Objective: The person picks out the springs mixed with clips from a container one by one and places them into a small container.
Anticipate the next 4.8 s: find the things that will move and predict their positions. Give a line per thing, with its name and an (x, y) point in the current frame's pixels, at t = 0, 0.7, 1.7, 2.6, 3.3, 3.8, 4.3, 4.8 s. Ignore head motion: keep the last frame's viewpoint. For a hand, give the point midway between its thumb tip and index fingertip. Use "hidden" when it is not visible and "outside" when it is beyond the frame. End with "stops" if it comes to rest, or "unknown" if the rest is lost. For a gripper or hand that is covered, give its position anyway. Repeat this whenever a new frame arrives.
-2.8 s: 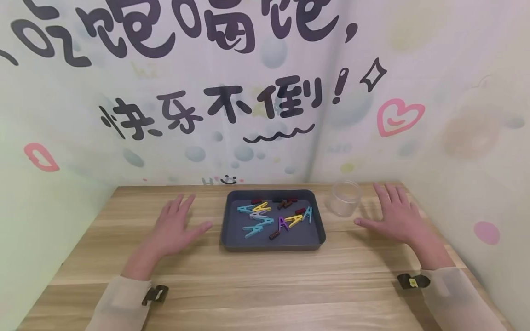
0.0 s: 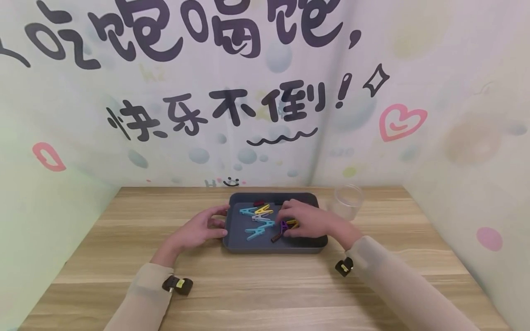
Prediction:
brown spring: (277, 237) (275, 238) hidden (313, 209) (337, 196) (349, 192) (351, 191) (342, 216)
right hand: (280, 230) (275, 237) (283, 229) (313, 211) (336, 199) (347, 195) (349, 194) (344, 189)

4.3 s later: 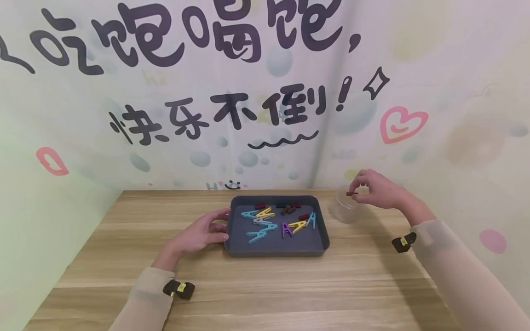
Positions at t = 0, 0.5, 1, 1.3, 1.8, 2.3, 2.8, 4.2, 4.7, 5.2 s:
brown spring: (352, 193) (343, 220) stops
dark red spring: (304, 217) (304, 217) (304, 217) (304, 217) (304, 217) (304, 217) (304, 217) (304, 212) (304, 205) (319, 198)
right hand: (350, 196) (346, 191) (336, 190) (328, 192) (315, 200) (307, 207) (303, 210) (301, 212) (303, 208) (315, 202)

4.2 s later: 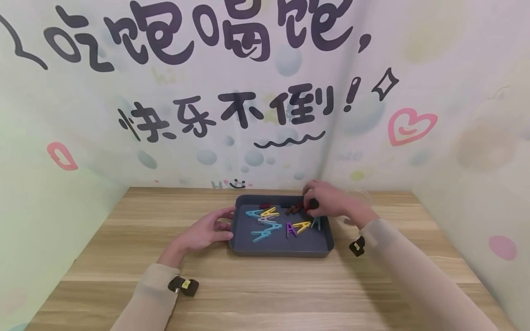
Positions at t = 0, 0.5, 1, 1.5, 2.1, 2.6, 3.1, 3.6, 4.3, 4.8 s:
dark red spring: (309, 212) (309, 206) (324, 199) (343, 196) (357, 195) (341, 214) stops
right hand: (306, 212) (308, 208) (321, 202) (340, 200) (354, 199) (353, 196) (340, 192) (326, 195) (306, 201) (299, 208)

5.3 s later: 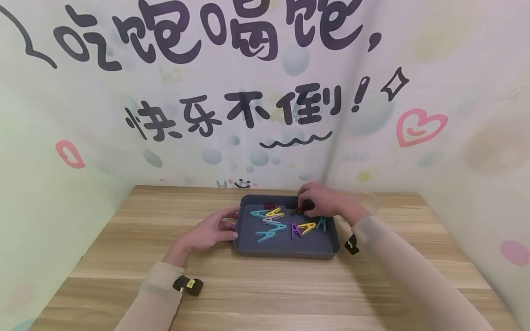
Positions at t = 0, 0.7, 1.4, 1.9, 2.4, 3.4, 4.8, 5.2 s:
brown spring: (301, 211) (301, 211) (306, 206) (320, 200) (339, 197) (367, 196) hidden hidden
right hand: (302, 212) (303, 213) (310, 205) (320, 203) (338, 201) (366, 200) (349, 192) (332, 195)

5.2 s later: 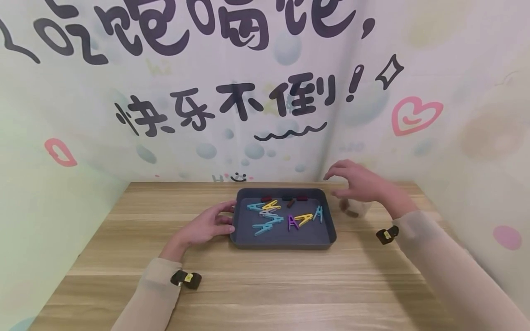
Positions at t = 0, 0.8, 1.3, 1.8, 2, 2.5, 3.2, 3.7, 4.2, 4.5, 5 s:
dark red spring: (302, 198) (302, 198) (302, 198) (306, 201) (306, 201) (308, 198) (319, 193) (334, 188) (350, 186) (359, 186) (367, 188)
right hand: (328, 187) (308, 196) (304, 201) (305, 204) (306, 206) (308, 202) (316, 196) (332, 193) (348, 191) (357, 191) (365, 192)

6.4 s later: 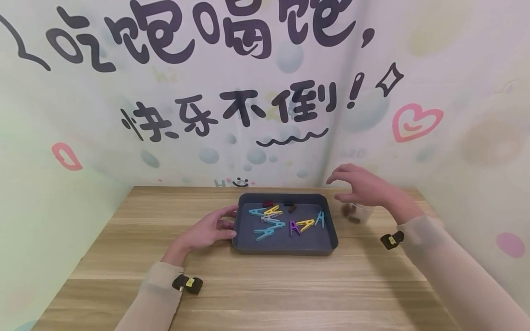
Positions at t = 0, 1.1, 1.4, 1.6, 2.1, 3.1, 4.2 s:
brown spring: (292, 209) (292, 209) (292, 209) (292, 209) (292, 208) (305, 202) (341, 195)
right hand: (331, 191) (302, 200) (298, 204) (296, 206) (293, 210) (305, 204) (342, 198)

